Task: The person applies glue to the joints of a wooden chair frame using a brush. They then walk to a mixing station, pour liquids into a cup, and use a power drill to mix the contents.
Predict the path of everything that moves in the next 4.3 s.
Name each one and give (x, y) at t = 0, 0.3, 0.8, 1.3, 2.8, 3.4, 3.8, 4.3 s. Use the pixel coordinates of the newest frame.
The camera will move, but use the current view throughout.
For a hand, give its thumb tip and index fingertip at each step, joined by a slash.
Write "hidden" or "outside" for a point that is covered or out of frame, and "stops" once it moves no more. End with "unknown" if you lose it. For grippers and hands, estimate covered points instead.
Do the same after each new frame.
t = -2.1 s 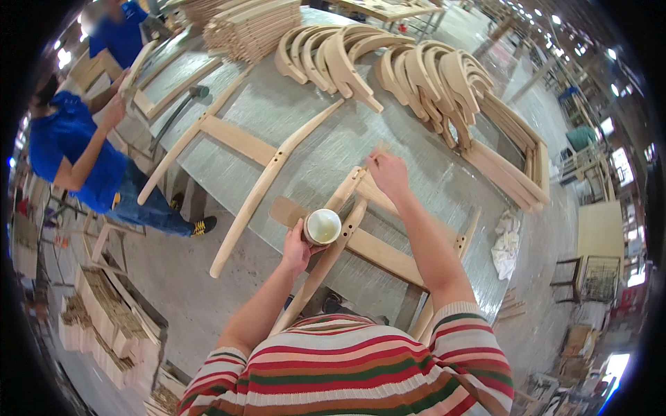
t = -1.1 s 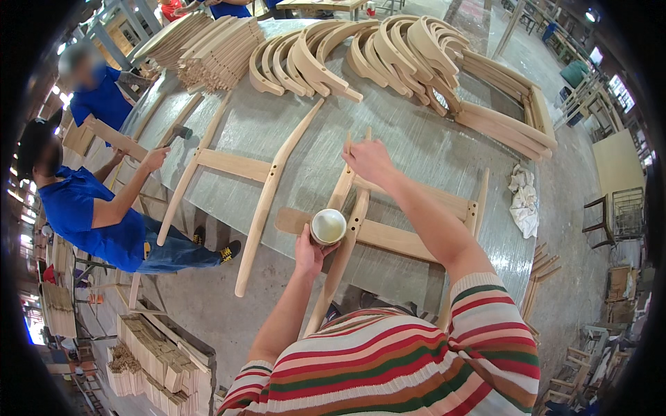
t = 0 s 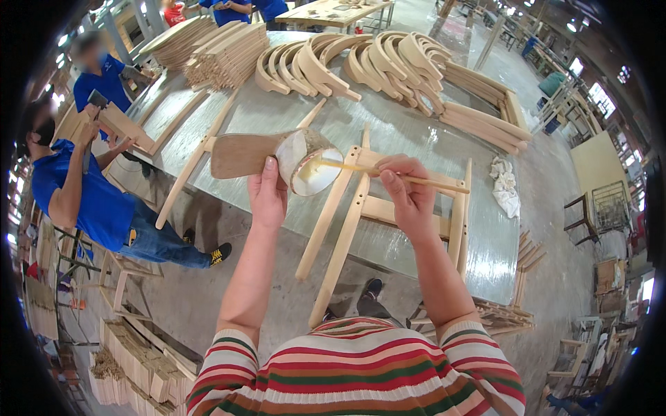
glue cup with flat wooden handle: (304, 161) (334, 149) (425, 144) (441, 173) (340, 240) (345, 239) (340, 239) (337, 236)
thin wooden glue brush: (390, 176) (428, 179) (470, 187) (483, 202) (491, 181) (486, 174) (475, 167) (478, 171)
left hand: (268, 160)/(275, 145) (288, 150)/(295, 128) (407, 134)/(407, 123) (428, 162)/(433, 162) (323, 223)/(333, 227) stops
right hand: (383, 175)/(383, 174) (429, 177)/(426, 175) (474, 182)/(467, 186) (486, 199)/(482, 200) (486, 180)/(488, 182) (480, 173)/(482, 176) (469, 168)/(470, 170) (472, 175)/(473, 177)

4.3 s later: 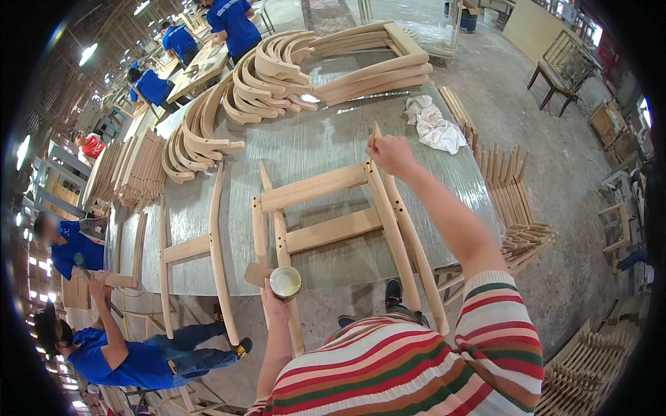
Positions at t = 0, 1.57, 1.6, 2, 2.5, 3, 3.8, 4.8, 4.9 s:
glue cup with flat wooden handle: (283, 282) (204, 266) (204, 266) (193, 262) (195, 250) (230, 246) (255, 255) (257, 262) (257, 262)
thin wooden glue brush: (374, 140) (265, 239) (264, 240) (260, 238) (266, 232) (285, 229) (287, 237) (296, 240) (295, 241)
left hand: (265, 279)/(275, 276) (180, 289)/(181, 271) (178, 290)/(179, 272) (167, 291)/(168, 269) (172, 279)/(174, 260) (207, 260)/(211, 248) (234, 267)/(245, 255) (239, 271)/(247, 261) (239, 272)/(248, 262)
right hand: (368, 150)/(372, 150) (256, 247)/(254, 244) (254, 246)/(251, 244) (250, 241)/(246, 239) (258, 233)/(255, 233) (283, 220)/(285, 228) (290, 230)/(292, 230) (291, 243)/(291, 241) (290, 245)/(290, 243)

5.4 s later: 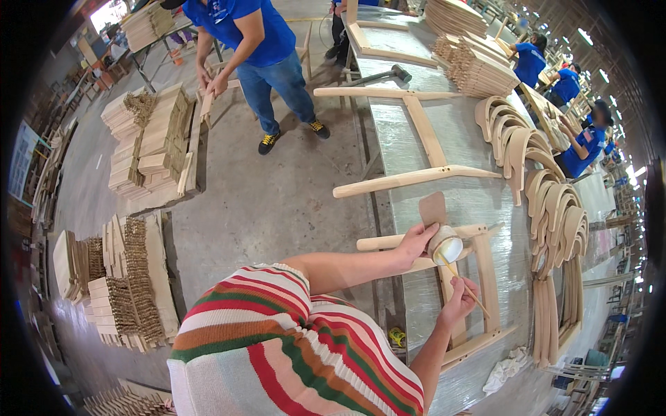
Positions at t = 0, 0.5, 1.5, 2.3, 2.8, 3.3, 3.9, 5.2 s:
glue cup with flat wooden handle: (444, 243) (442, 246) (450, 235) (474, 231) (465, 232) (450, 240) (413, 255) (414, 261)
thin wooden glue brush: (465, 286) (467, 290) (474, 290) (482, 292) (467, 284) (475, 286) (480, 280) (473, 259)
left hand: (437, 222)/(441, 229) (436, 224)/(439, 231) (444, 208)/(449, 209) (467, 210)/(473, 208) (460, 214)/(462, 213) (442, 218)/(447, 224) (407, 238)/(412, 247) (406, 244)/(412, 250)
right hand: (462, 281)/(463, 280) (463, 284)/(463, 281) (473, 285)/(471, 279) (484, 288)/(481, 281) (474, 281)/(466, 279) (479, 284)/(476, 284) (481, 275)/(478, 278) (470, 254)/(471, 258)

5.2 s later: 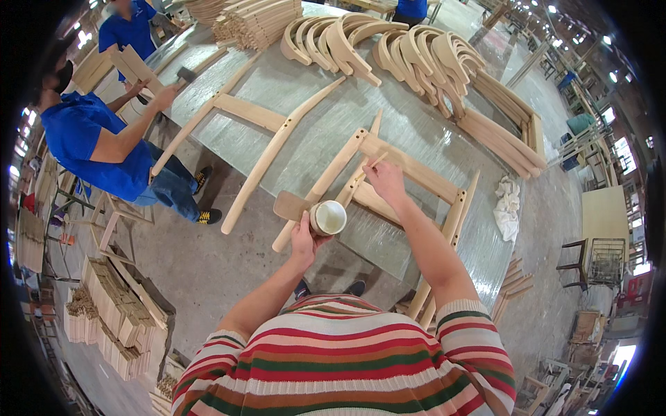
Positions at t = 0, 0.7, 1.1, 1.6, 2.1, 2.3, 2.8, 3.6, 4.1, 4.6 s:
glue cup with flat wooden handle: (327, 217) (323, 218) (323, 218) (322, 183) (358, 147) (366, 149) (417, 160) (460, 214) (477, 208) (454, 216)
thin wooden glue brush: (371, 166) (367, 166) (361, 171) (396, 181) (445, 204) (470, 217) (491, 241) (488, 268) (488, 262) (484, 258)
left hand: (306, 212)/(318, 211) (302, 212)/(314, 211) (304, 212)/(317, 211) (302, 178)/(308, 174) (318, 139)/(331, 122) (347, 153)/(331, 116) (386, 151)/(402, 129) (446, 195)/(455, 193) (464, 196)/(470, 188) (442, 200)/(445, 202)
right hand: (365, 166)/(370, 167) (359, 171)/(364, 172) (357, 175)/(362, 176) (388, 179)/(387, 179) (440, 203)/(438, 199) (464, 215)/(459, 210) (489, 238)/(484, 232) (489, 264)/(484, 261) (492, 259)/(486, 257) (488, 257)/(486, 257)

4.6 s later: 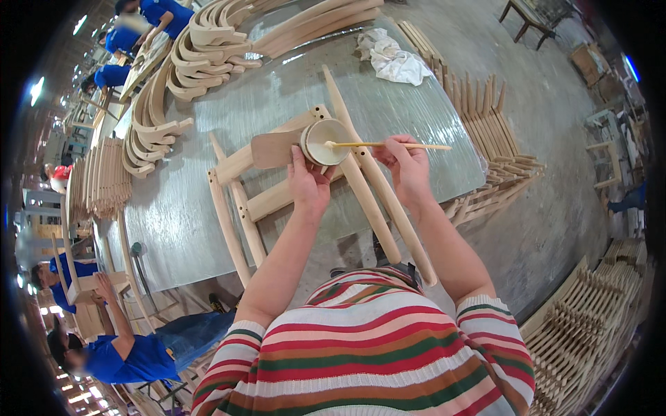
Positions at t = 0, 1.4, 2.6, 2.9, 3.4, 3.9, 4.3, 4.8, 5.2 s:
glue cup with flat wooden handle: (324, 142) (309, 213) (310, 219) (314, 219) (303, 214) (288, 208) (278, 222) (279, 233) (270, 252)
thin wooden glue brush: (388, 145) (374, 130) (362, 125) (363, 133) (374, 142) (327, 176) (323, 199) (415, 90) (414, 89)
left hand: (293, 150)/(304, 142) (286, 215)/(301, 210) (287, 221)/(303, 217) (290, 219)/(306, 213) (279, 213)/(293, 209) (260, 199)/(272, 201) (253, 207)/(265, 218) (257, 226)/(267, 231) (248, 246)/(259, 238)
right hand: (391, 140)/(391, 141) (367, 132)/(376, 133) (357, 128)/(362, 126) (360, 136)/(367, 136) (365, 145)/(370, 141) (318, 185)/(322, 180) (326, 204)/(320, 208) (420, 105)/(408, 81) (424, 100)/(414, 79)

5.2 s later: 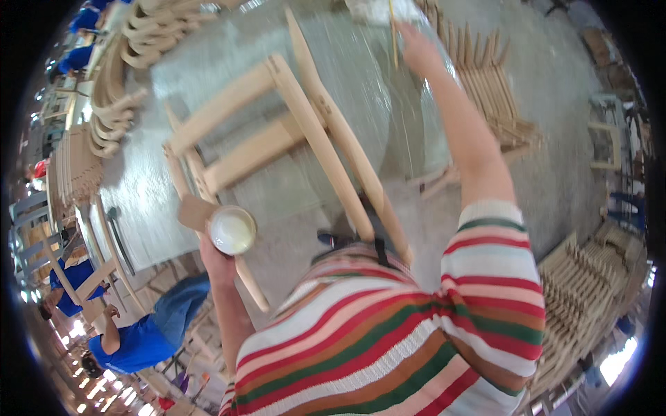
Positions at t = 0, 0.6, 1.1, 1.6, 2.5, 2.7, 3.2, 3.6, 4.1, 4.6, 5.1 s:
glue cup with flat wooden handle: (230, 229) (263, 267) (391, 329) (460, 366) (543, 253) (552, 231) (593, 183) (595, 141) (610, 100) (611, 76) hidden
left hand: (206, 226)/(217, 216) (248, 265)/(256, 251) (415, 321)/(413, 321) (478, 360)/(460, 365) (553, 249)/(551, 256) (561, 228)/(558, 235) (599, 180)/(597, 187) (598, 134)/(596, 141) (611, 97)/(612, 102) (610, 68)/(610, 72) unknown
right hand: (405, 44)/(393, 20) (395, 289)/(398, 275) (411, 380)/(409, 376) (447, 365)/(452, 362) (507, 326)/(502, 321) (521, 310)/(516, 309) (565, 248)/(560, 249) (586, 207)/(584, 208) (588, 178)/(586, 181) (603, 140)/(602, 142) (611, 91)/(611, 92)

